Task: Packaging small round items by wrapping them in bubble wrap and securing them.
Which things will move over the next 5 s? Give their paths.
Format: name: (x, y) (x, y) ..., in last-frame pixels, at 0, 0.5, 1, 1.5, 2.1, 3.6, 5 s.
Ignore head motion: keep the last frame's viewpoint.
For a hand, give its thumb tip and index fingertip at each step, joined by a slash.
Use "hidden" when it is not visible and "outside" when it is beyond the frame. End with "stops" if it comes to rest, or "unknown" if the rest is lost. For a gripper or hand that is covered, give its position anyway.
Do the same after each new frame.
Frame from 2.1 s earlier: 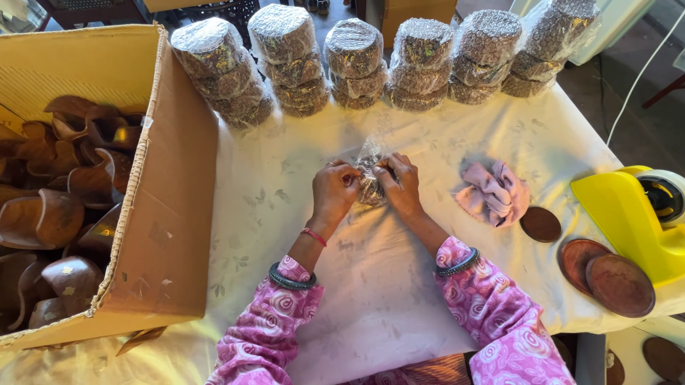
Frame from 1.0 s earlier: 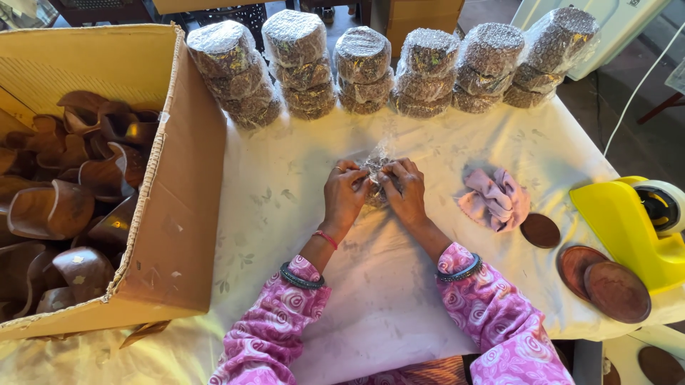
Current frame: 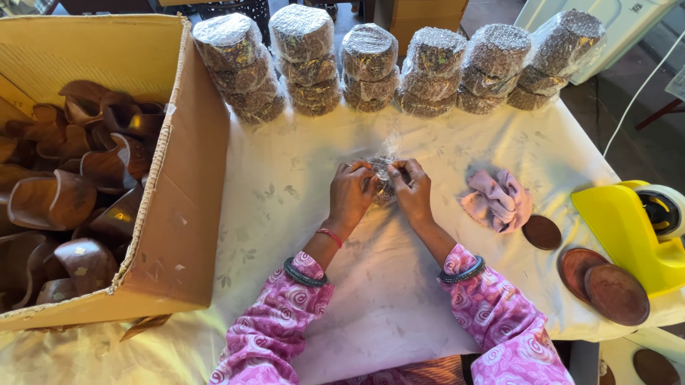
left hand: (375, 179)/(373, 175) (375, 179)/(367, 159) (375, 180)/(369, 157) (373, 180)/(379, 172) (382, 183)/(375, 179) (397, 192)/(389, 172) (395, 198)/(392, 173)
right hand: (391, 168)/(392, 169) (390, 184)/(383, 165) (385, 160)/(383, 154) (393, 191)/(386, 180) (401, 182)/(399, 166) (395, 157)/(407, 139) (406, 175)/(407, 153)

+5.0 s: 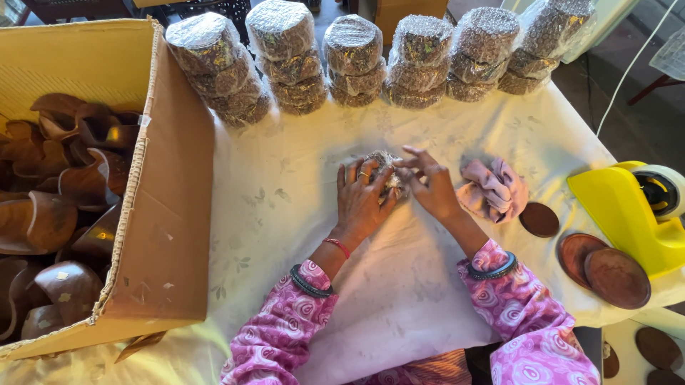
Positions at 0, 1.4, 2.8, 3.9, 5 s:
round wooden item in bubble wrap: (383, 178) (373, 190) stops
left hand: (394, 193)/(390, 168) (368, 198)/(379, 183) (368, 196)/(369, 181) (373, 194)/(366, 183) (372, 194)/(373, 177)
right hand: (404, 169)/(404, 146) (398, 185)/(395, 171) (394, 190)/(391, 182) (394, 189)/(388, 182) (386, 189)/(386, 177)

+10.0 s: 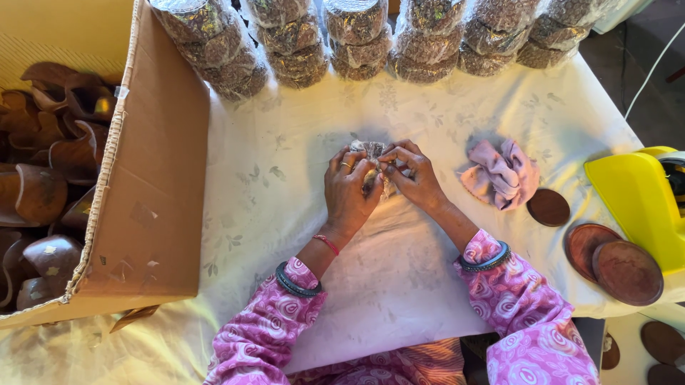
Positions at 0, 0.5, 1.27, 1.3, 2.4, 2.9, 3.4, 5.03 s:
right hand: (383, 167)/(380, 160) (384, 167)/(381, 160) (399, 155)/(395, 149) (400, 153)/(397, 149) outside outside outside unknown

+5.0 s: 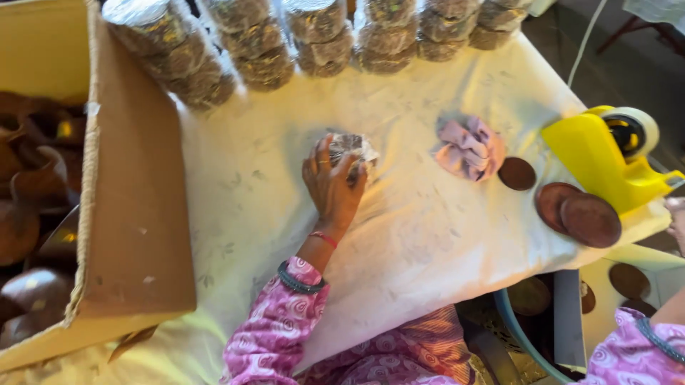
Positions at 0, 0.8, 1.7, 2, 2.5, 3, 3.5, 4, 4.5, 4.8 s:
strip of clear tape: hidden (379, 147) (373, 148) (376, 137) (354, 139) (348, 137) (348, 142) (354, 143) (364, 147) (364, 148)

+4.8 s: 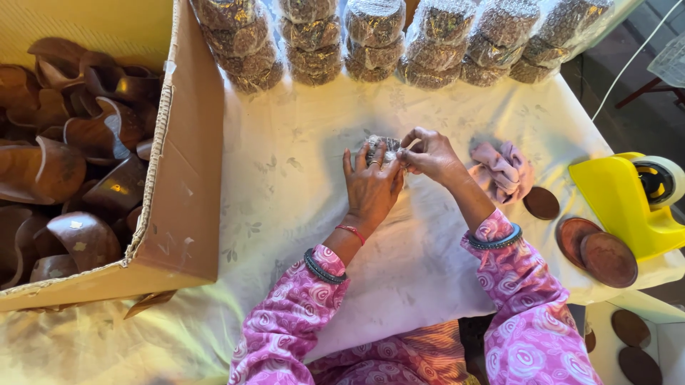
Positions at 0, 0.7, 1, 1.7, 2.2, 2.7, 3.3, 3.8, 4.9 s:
left hand: (400, 171)/(398, 161) (402, 170)/(397, 163) (402, 170)/(395, 160) (401, 169)/(387, 144) (396, 167)/(388, 149) (391, 172)/(387, 146) (390, 172)/(388, 155) (391, 170)/(387, 157) (392, 170)/(388, 160)
right hand: (399, 153)/(403, 148) (400, 161)/(412, 164) (402, 162)/(413, 169) (413, 165)/(409, 150) (409, 171)/(399, 155) (409, 176)/(397, 161) (411, 176)/(397, 158) (410, 177)/(396, 159) (403, 172)/(411, 149)

